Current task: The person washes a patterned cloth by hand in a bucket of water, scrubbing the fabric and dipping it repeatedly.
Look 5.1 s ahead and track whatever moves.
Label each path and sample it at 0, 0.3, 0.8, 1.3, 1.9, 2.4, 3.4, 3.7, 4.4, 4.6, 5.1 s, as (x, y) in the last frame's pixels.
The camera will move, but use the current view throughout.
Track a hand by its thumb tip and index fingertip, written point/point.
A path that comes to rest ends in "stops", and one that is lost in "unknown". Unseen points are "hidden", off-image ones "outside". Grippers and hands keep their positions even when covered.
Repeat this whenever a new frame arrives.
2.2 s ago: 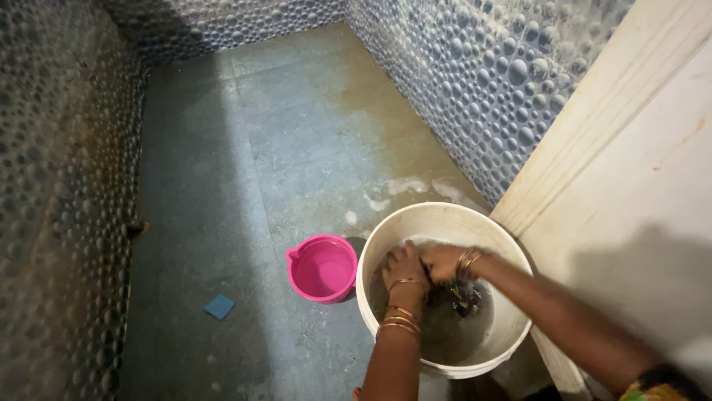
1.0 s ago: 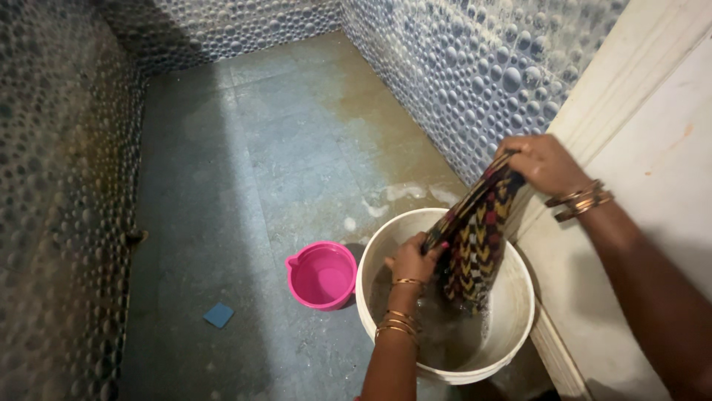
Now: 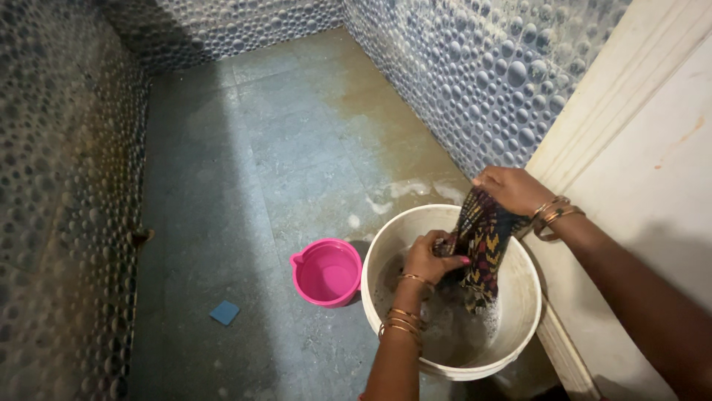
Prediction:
dark patterned cloth: (478, 245) (462, 250) (433, 268) (429, 289) (434, 300) (444, 286) (433, 260) stops
left hand: (465, 260)/(448, 240) (432, 226)/(440, 228) (412, 245)/(400, 236) (424, 239)/(419, 248) (422, 270)/(409, 266) (411, 258)/(402, 245) (417, 228)/(418, 225) (426, 243)/(422, 228) (431, 228)/(420, 222) (430, 238)/(415, 228) (417, 234)/(416, 219)
right hand: (476, 185)/(482, 184) (456, 238)/(450, 200) (428, 285)/(429, 274) (432, 304)/(431, 297) (439, 326)/(436, 318) (412, 259)/(409, 246) (429, 238)/(425, 216) (426, 242)/(425, 227) (431, 222)/(430, 214) (434, 218)/(420, 222) (441, 261)/(445, 249)

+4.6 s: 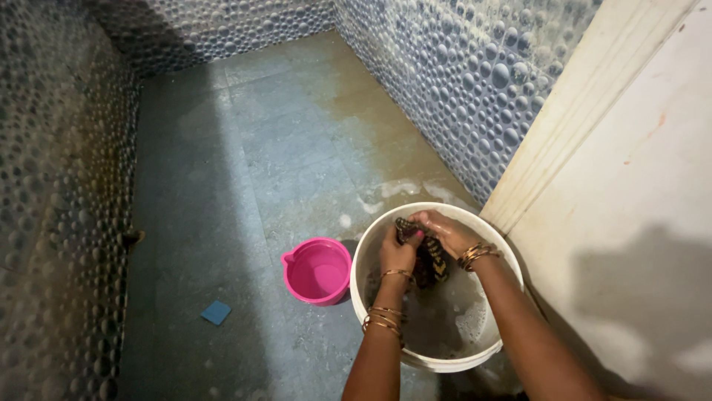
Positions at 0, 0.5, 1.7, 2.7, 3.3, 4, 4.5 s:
dark patterned cloth: (426, 256) (423, 255) (422, 264) (431, 271) (458, 213) (419, 290) (436, 281)
left hand: (421, 234)/(406, 225) (407, 231)/(406, 216) (399, 237)/(397, 228) (393, 235)/(393, 233) (379, 228)/(383, 243) (391, 229)/(393, 244) (395, 225)/(405, 241)
right hand: (424, 216)/(411, 219) (432, 257)/(437, 246) (423, 251)/(409, 220) (422, 256)/(421, 251) (484, 154)/(483, 139) (428, 309)/(423, 298) (419, 262)/(409, 251)

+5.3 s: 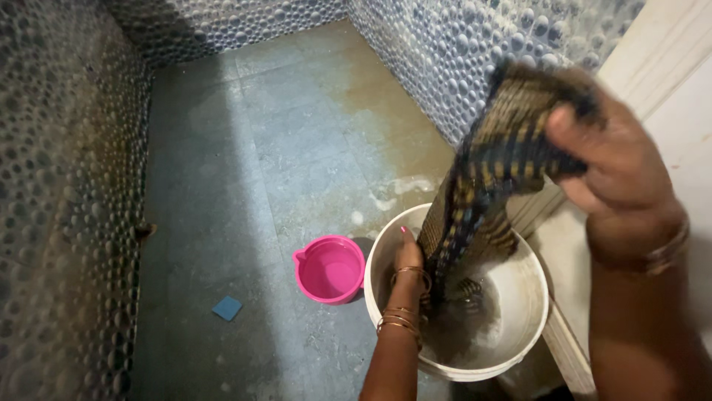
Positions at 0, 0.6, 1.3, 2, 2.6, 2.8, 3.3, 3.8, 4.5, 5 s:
dark patterned cloth: (481, 195) (439, 297) (460, 239) (470, 229) (458, 278) (462, 272) (467, 229) (443, 280) (446, 301) (451, 316)
left hand: (402, 228)/(416, 247) (413, 230)/(416, 247) (445, 231)/(439, 218) (418, 237)/(410, 223) (440, 255)/(431, 224) (443, 258)/(450, 241) (441, 244)/(438, 221) (432, 286)/(419, 257) (427, 275)/(417, 269) (446, 327)/(439, 315)
right hand: (535, 138)/(504, 125) (450, 318)/(445, 296) (445, 195)/(442, 184) (491, 201)/(469, 192) (438, 241)/(436, 223) (453, 232)/(459, 230) (479, 169)/(472, 174) (448, 269)/(455, 260) (444, 287)/(438, 279) (443, 329)/(447, 320)

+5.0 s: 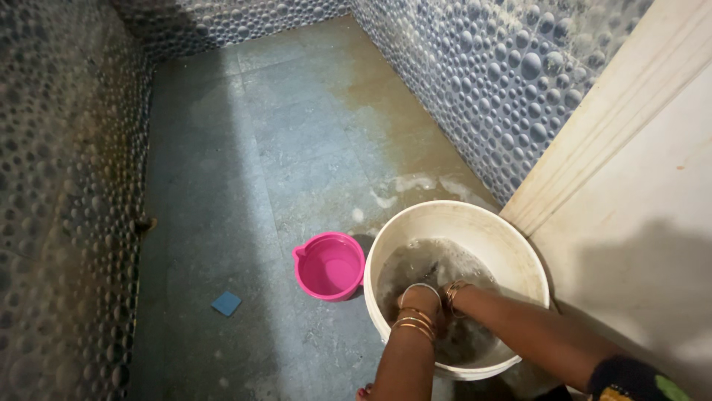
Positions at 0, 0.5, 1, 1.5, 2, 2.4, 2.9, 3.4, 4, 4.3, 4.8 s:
dark patterned cloth: (447, 312) (447, 289) (432, 277) (441, 240) (476, 203) (453, 270) (445, 314) (446, 284) (452, 315) (448, 273) (470, 216)
left hand: (442, 322)/(435, 311) (440, 316)/(433, 307) (437, 312)/(425, 297) (432, 298)/(414, 278) (439, 250)/(422, 258) (432, 247)/(422, 245) (436, 318)/(429, 304) (430, 318)/(423, 310) (439, 321)/(433, 316) (438, 312)/(422, 291) (435, 243)/(403, 244)
right hand: (439, 324)/(443, 315) (430, 263)/(432, 259) (425, 251)/(424, 247) (441, 165)/(433, 167) (499, 114)/(492, 118) (438, 248)/(431, 241) (441, 318)/(438, 306) (437, 260)/(436, 242) (427, 304)/(429, 293) (427, 242)/(422, 219) (474, 161)/(469, 140)

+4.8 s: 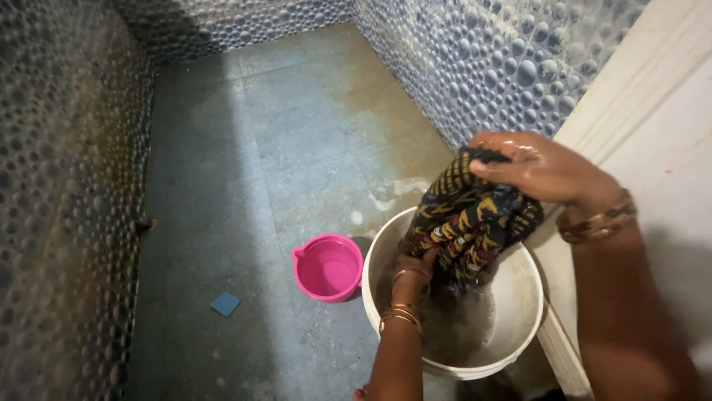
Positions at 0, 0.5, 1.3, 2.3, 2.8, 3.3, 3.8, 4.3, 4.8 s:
dark patterned cloth: (469, 221) (461, 256) (434, 293) (485, 222) (439, 275) (458, 250) (434, 294) (439, 311) (450, 287)
left hand: (435, 248)/(403, 249) (407, 240)/(404, 245) (413, 275)/(400, 269) (434, 243)/(430, 236) (414, 252)/(409, 247) (418, 234)/(418, 224) (426, 295)/(420, 273) (426, 307)/(417, 296) (412, 273)/(404, 250)
right hand: (474, 166)/(469, 146) (466, 221)/(464, 214) (431, 299)/(424, 292) (520, 135)/(514, 137) (446, 265)/(446, 243) (447, 224)/(440, 201) (429, 291)/(430, 279) (424, 293)/(429, 292) (425, 272)/(437, 271)

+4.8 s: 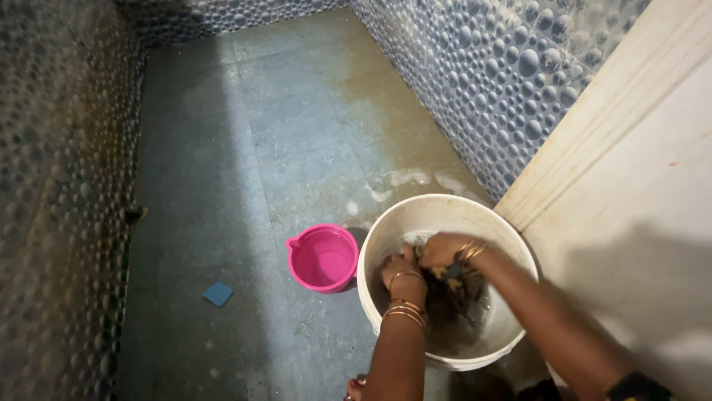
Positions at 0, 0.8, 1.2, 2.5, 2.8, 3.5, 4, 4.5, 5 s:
dark patterned cloth: (451, 281) (461, 240) (433, 270) (462, 272) (472, 259) (481, 274) (467, 298) (436, 292) (433, 306)
left hand: (412, 266)/(404, 243) (419, 281)/(402, 254) (419, 283)/(407, 262) (432, 240)/(427, 236) (433, 217)/(436, 218) (439, 253)/(437, 249) (441, 309)/(432, 263) (421, 294)/(414, 291) (427, 301)/(410, 277)
right hand: (425, 265)/(437, 264) (467, 206)/(468, 191) (438, 274)/(439, 267) (482, 247)/(483, 230) (508, 214)/(507, 213) (501, 258)/(501, 232) (499, 280)/(493, 266) (436, 344)/(456, 341) (444, 390)/(458, 375)

